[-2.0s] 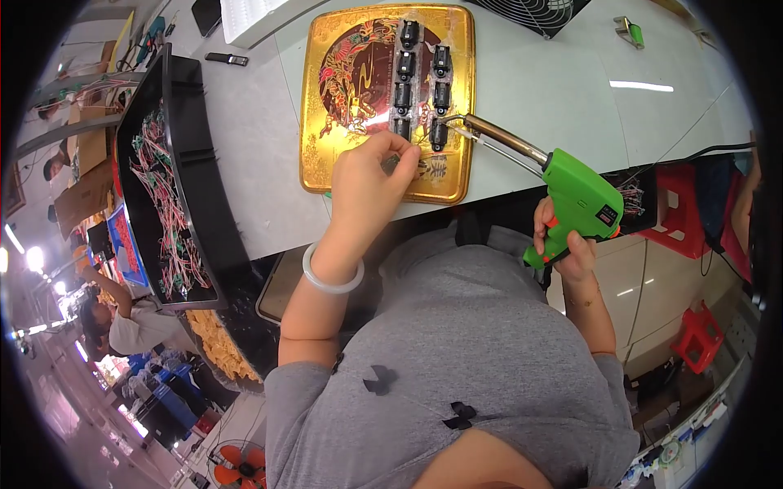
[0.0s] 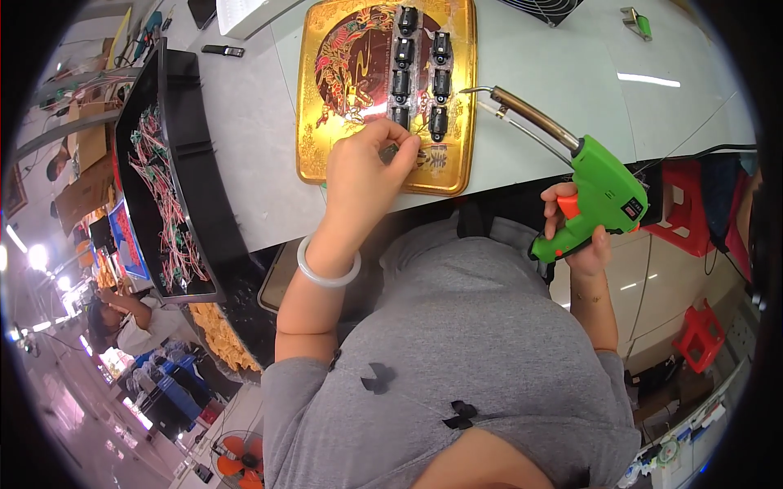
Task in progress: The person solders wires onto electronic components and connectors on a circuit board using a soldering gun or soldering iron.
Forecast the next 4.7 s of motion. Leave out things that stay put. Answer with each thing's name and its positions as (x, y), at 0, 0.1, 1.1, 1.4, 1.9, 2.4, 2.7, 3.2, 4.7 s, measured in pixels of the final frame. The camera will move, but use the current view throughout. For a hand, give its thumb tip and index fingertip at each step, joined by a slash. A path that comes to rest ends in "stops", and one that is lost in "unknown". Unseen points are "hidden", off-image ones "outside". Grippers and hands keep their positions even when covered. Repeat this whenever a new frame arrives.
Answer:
green soldering gun: (604, 187) (594, 188) (584, 181) (582, 180) (600, 180) (598, 179) (597, 178) (602, 175) (596, 171)
green circuit board with wires: (388, 153) (389, 153) (387, 153) (386, 153) (386, 153) (387, 152) (388, 151) (382, 136) hidden
right hand: (606, 230)/(560, 183) (599, 231)/(552, 191) (583, 216)/(548, 202) (583, 214)/(549, 206) (600, 223)/(557, 181) unknown

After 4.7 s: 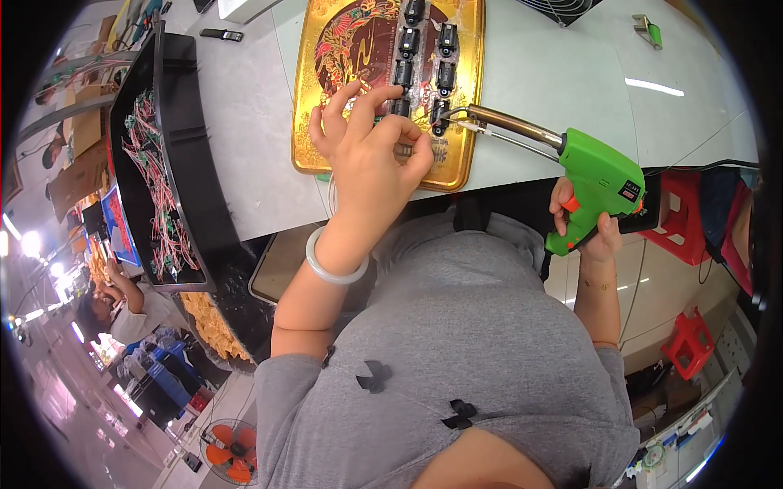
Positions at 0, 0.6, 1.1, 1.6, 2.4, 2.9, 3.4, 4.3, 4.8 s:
green soldering gun: (599, 176) (594, 175) (591, 179) (590, 183) (615, 126) (608, 122) (606, 122) (604, 118) (605, 112)
small black connector: (439, 117) (439, 117) (439, 117) (439, 117) (439, 117) (439, 117) (439, 117) (173, 193) hidden
right hand: (610, 218)/(564, 185) (607, 215)/(565, 188) (600, 215)/(562, 198) (595, 220)/(562, 208) (621, 180)/(573, 124) (621, 169)/(568, 126) (619, 167)/(565, 127) (617, 157)/(576, 125) (615, 150)/(576, 122)

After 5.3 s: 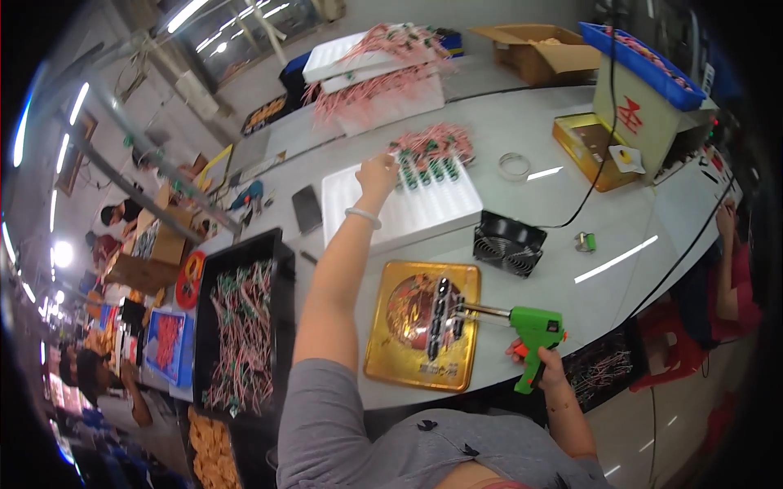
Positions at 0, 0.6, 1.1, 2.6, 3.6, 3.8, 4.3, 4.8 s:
green soldering gun: (536, 329) (534, 327) (538, 332) (538, 349) (523, 344) (524, 346) (542, 350) (552, 367)
gold tin lid: (423, 324) (423, 324) (423, 324) (423, 324) (436, 331) stops
green circuit board with wires: (395, 169) (364, 132) (297, 223) (434, 399) (394, 366) (389, 365) (418, 361) (421, 360)
left hand: (400, 173)/(395, 168) (366, 136)/(358, 126) (298, 224)/(294, 201) (447, 396)/(441, 398) (404, 359)/(406, 364) (399, 363)/(396, 365) (429, 356)/(423, 357) (436, 356)/(430, 357)
right hand: (542, 349)/(519, 340) (539, 349)/(515, 340) (543, 353)/(521, 342) (489, 386)/(492, 369) (515, 377)/(494, 356) (516, 378)/(494, 358) (532, 383)/(514, 361) (541, 393)/(526, 373)

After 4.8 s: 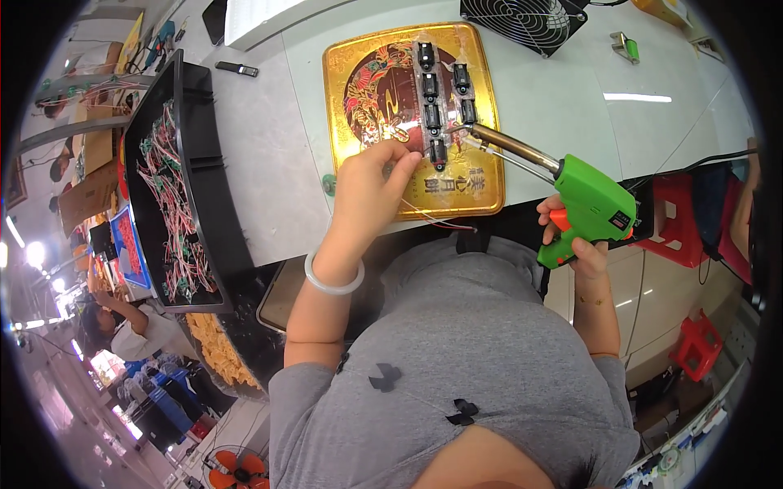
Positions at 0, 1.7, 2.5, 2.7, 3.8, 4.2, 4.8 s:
green soldering gun: (593, 202) (574, 200) (577, 206) (581, 198) (573, 196) (572, 198) (595, 197)
right hand: (578, 241)/(553, 200) (558, 238)/(545, 211) (560, 243)/(543, 211) (572, 238)/(544, 206) (564, 235)/(545, 220) (562, 234)/(545, 222) (587, 239)/(553, 204)

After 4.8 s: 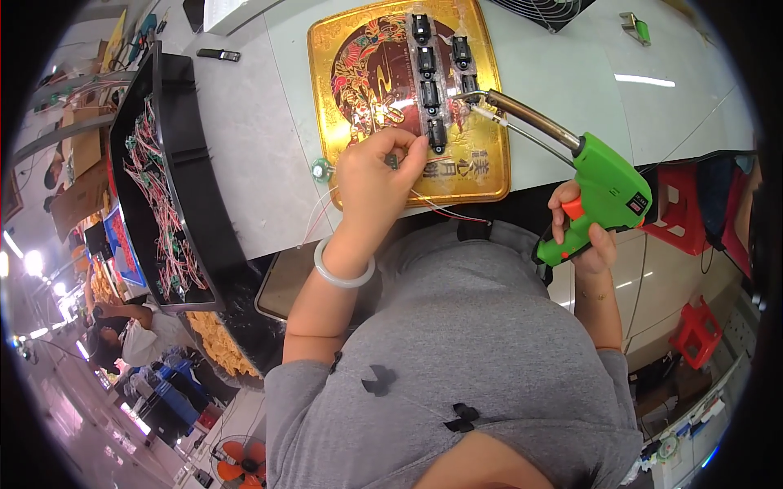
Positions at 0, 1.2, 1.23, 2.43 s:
green soldering gun: (608, 185) (587, 141) (584, 136) (615, 195)
gold tin lid: (407, 105) (407, 105) (407, 105) (388, 104)
green circuit board with wires: hidden (392, 159) (394, 160) (346, 151)
right hand: (599, 229)/(563, 190) (585, 205)/(535, 159) (580, 198)/(530, 150) (593, 245)/(557, 180)

